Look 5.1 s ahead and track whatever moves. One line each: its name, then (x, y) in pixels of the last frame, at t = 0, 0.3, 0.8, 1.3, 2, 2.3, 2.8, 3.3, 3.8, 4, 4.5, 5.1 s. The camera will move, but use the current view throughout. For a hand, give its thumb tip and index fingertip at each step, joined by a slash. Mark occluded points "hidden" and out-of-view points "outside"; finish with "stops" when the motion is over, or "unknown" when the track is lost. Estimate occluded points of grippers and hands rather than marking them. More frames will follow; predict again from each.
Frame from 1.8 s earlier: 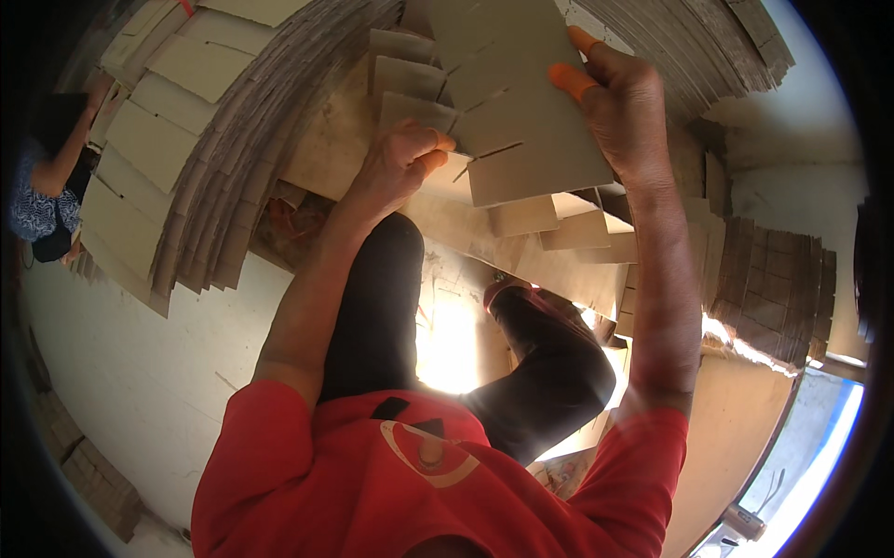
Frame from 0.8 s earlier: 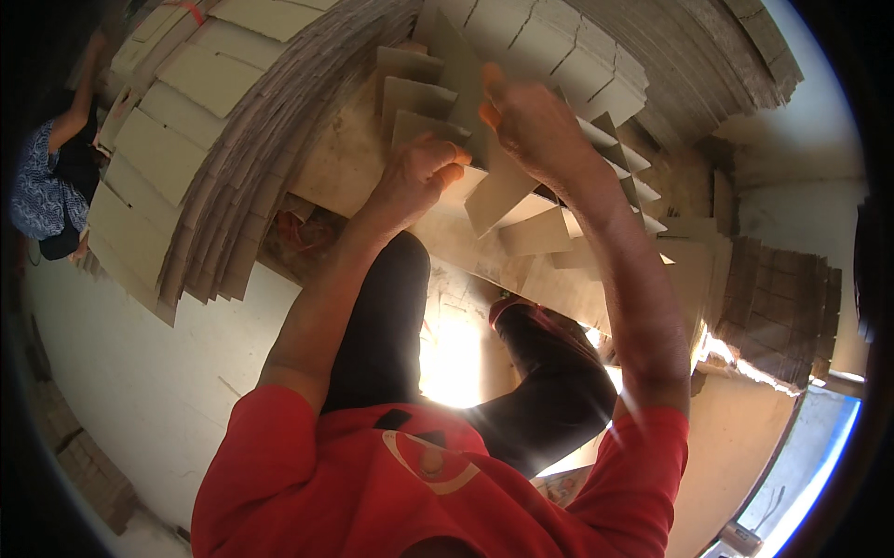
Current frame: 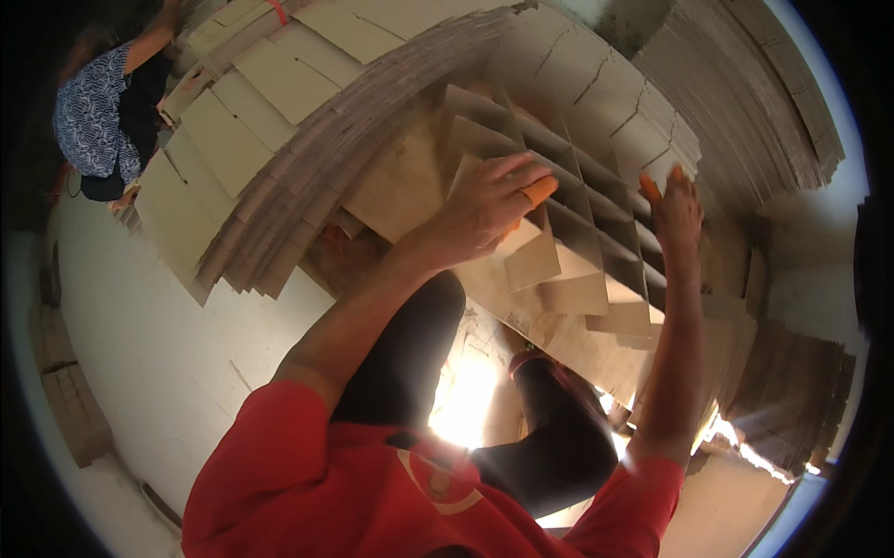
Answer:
cardboard divider grid: (562, 216) (542, 222) (616, 165) (286, 75) hidden hidden hidden hidden hidden hidden hidden hidden
bundle of long slotted cardboard sheets: (775, 84) (775, 84) (775, 84) (775, 84) (775, 84) (775, 84) (775, 84) (779, 58) (769, 55) (776, 64) (648, 188) (632, 117)
left hand: (522, 215)/(553, 188) (534, 192)/(578, 148) (593, 205)/(621, 192) (308, 108)/(296, 96) (432, 361)/(454, 318) (450, 349)/(466, 311) (584, 31)/(557, 10) outside outside outside (408, 125)/(408, 117) (498, 94)/(500, 110)
right hand: (654, 175)/(677, 167) (587, 267)/(602, 241) (719, 297)/(742, 267) (587, 431)/(601, 424) (501, 439)/(521, 415) (535, 414)/(544, 411) (768, 260)/(767, 265) (824, 176)/(812, 176) (816, 190)/(814, 186) (822, 225)/(815, 220) (669, 373)/(677, 353) (681, 256)/(659, 272)

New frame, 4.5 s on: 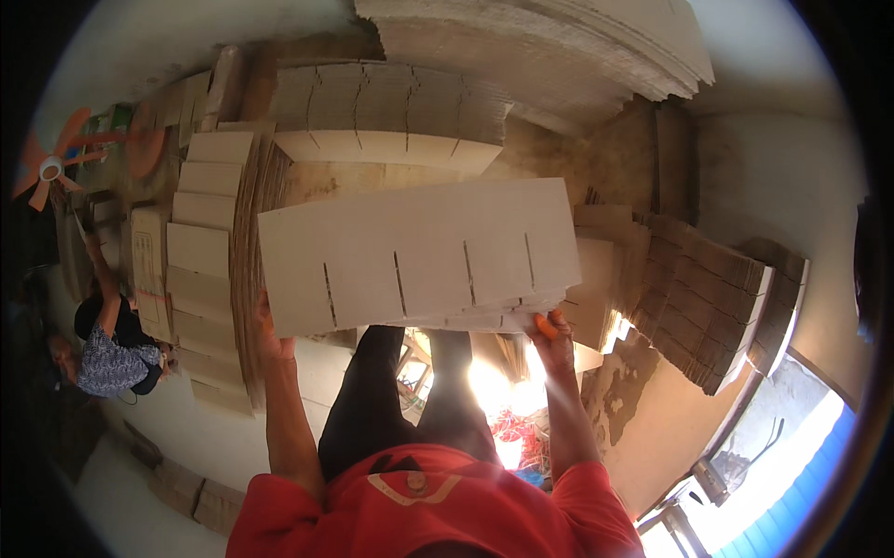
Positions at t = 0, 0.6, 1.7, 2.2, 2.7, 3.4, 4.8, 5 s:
bundle of long slotted cardboard sheets: (419, 258) (409, 158) stops
bundle of long slotted cardboard sheets: (559, 28) (559, 28) (559, 28) outside (536, 13) (488, 90) (433, 109) (433, 109)
bundle of long slotted cardboard sheets: hidden hidden hidden hidden hidden (624, 27) (624, 27) (508, 16)
left hand: (274, 307)/(271, 285) (306, 201)/(318, 196) (387, 125)/(353, 89) outside outside (301, 113)/(303, 88) (294, 15)/(299, 15) outside
right hand: (539, 320)/(544, 301) (534, 208)/(526, 218) (610, 139)/(626, 132) (686, 57)/(688, 66) (703, 64)/(691, 64) (661, 199)/(660, 159) (673, 89)/(671, 99) (648, 55)/(657, 73)

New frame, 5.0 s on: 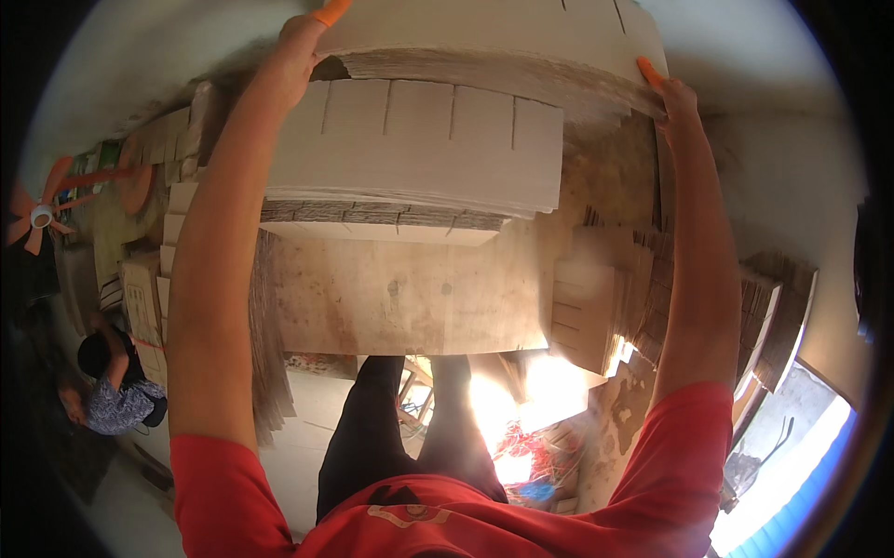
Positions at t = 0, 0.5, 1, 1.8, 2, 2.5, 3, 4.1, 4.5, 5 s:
stack of flattened cardboard dividers: (265, 314) (265, 314) (265, 314) (265, 314) (265, 314) (265, 314) (265, 314) (236, 336) (246, 336) (243, 354)
bundle of long slotted cardboard sheets: (380, 223) (380, 223) (380, 223) (380, 223) (412, 264) (395, 244) stops
bundle of long slotted cardboard sheets: (489, 31) (487, 41) (423, 246) (400, 159) stops
left hand: outside/(335, 13) (324, 18)/(334, 10) (243, 254)/(251, 224) (342, 286)/(323, 271) (348, 264)/(342, 252) (343, 302)/(330, 281) (199, 418)/(182, 416) (259, 371)/(233, 353) (271, 380)/(247, 368) (246, 376)/(222, 354)
right hand: (646, 63)/(656, 80) (664, 67)/(659, 70) (678, 281)/(668, 258) (491, 285)/(491, 280) (466, 267)/(467, 258) (468, 315)/(462, 310) (382, 315)/(385, 315) unknown

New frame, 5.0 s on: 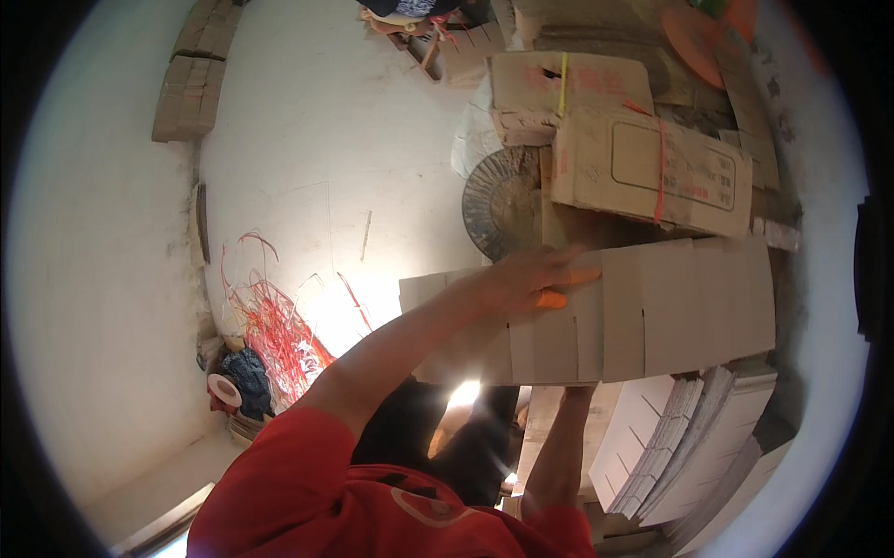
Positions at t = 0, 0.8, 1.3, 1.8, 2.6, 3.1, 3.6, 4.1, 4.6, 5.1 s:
stack of flattened cardboard dividers: (594, 310) (487, 338) (309, 393) (186, 258) (150, 212) (141, 229) (137, 227) (151, 227) (164, 226) (175, 223)
left hand: (562, 306)/(595, 272) (486, 362)/(532, 308) (311, 424)/(319, 374) (184, 306)/(171, 260) (147, 238)/(140, 228) (141, 245)/(135, 236) (138, 245)/(134, 237) (152, 246)/(149, 238) (167, 239)/(163, 232) (180, 236)/(174, 226)

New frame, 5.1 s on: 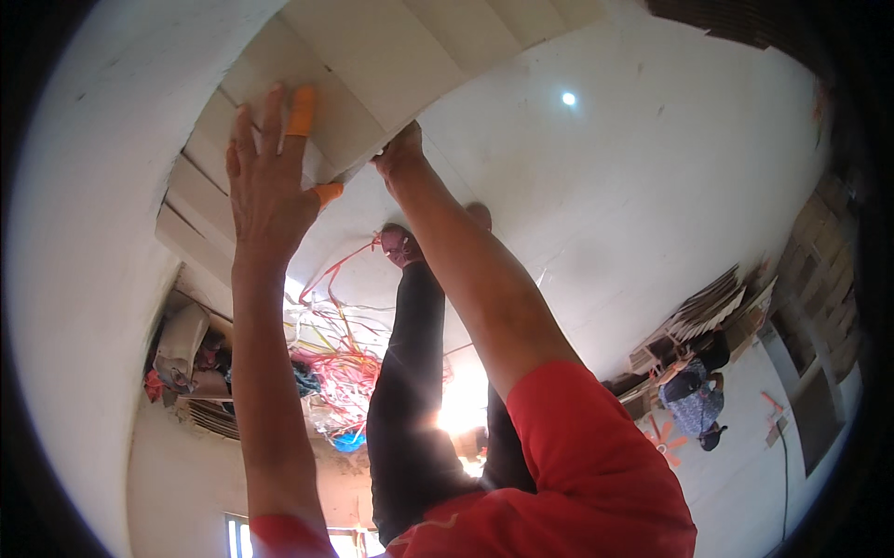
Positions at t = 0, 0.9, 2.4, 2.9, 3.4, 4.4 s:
stack of flattened cardboard dividers: (335, 91) (395, 61) (395, 61) (395, 61) hidden hidden
left hand: (324, 180)/(307, 90) (323, 209)/(291, 107) (314, 130)/(320, 106) (516, 376)/(518, 355) (644, 339)/(645, 330) (613, 412)/(610, 410)

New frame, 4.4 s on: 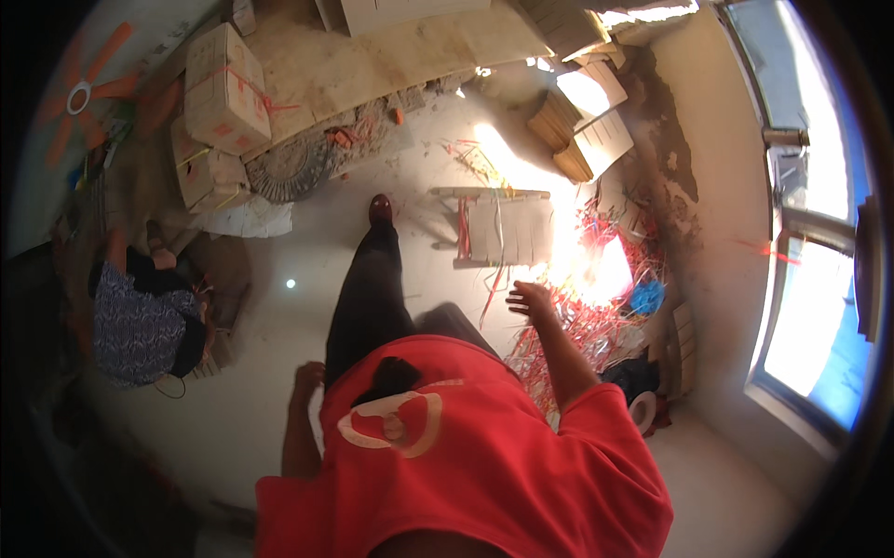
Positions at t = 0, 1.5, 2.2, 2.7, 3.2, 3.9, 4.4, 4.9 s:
small wooden stool: (499, 227) (493, 196) (480, 197) (474, 146) (483, 146) stops
bunch of short slotted cardboard strips: hidden (561, 19) (561, 19) (561, 19) (563, 16) outside outside outside
long slotted cardboard sheet: hidden outside outside outside outside (414, 1) (422, 4) (424, 20)
left hand: (320, 371)/(323, 365) (486, 113)/(476, 115) (461, 111)/(452, 101) (456, 115)/(451, 101) (449, 94)/(441, 87) outside outside (467, 8)/(470, 6)
right hand: (517, 283)/(513, 285) (501, 207)/(491, 197) (500, 221)/(502, 225) (476, 141)/(476, 143) (589, 38)/(601, 24) (591, 18)/(600, 12) (566, 14)/outside (546, 5)/outside

